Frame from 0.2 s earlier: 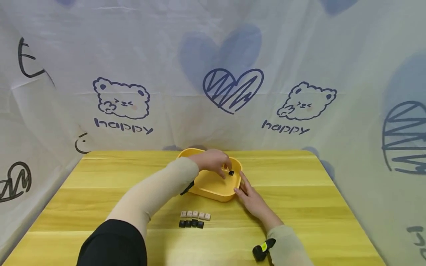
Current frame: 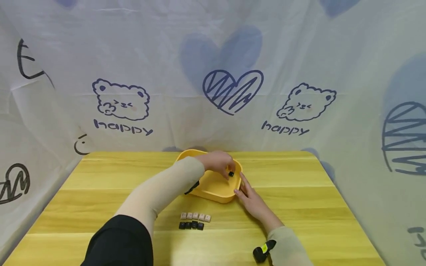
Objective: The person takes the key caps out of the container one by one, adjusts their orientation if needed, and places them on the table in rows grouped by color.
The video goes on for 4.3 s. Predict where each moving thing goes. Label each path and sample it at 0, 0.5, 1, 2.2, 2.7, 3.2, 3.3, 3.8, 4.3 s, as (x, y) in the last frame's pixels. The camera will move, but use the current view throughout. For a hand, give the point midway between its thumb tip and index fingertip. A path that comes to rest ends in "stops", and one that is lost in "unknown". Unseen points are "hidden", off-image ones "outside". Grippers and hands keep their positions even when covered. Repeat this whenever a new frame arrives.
black key cap: (231, 174) (231, 174) (228, 176) (230, 175) (227, 178) (224, 187) (224, 189) (218, 197) (210, 206)
left hand: (229, 174) (231, 176) (227, 177) (229, 174) (227, 179) (226, 188) (225, 189) (220, 196) (210, 203)

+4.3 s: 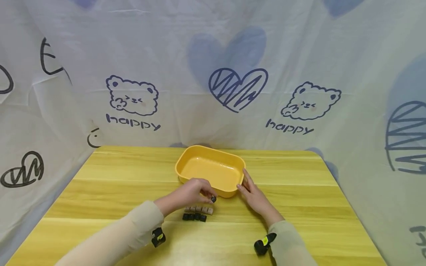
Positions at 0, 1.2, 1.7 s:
black key cap: (213, 199) (210, 217) (210, 218)
left hand: (213, 196) (209, 214) (208, 215)

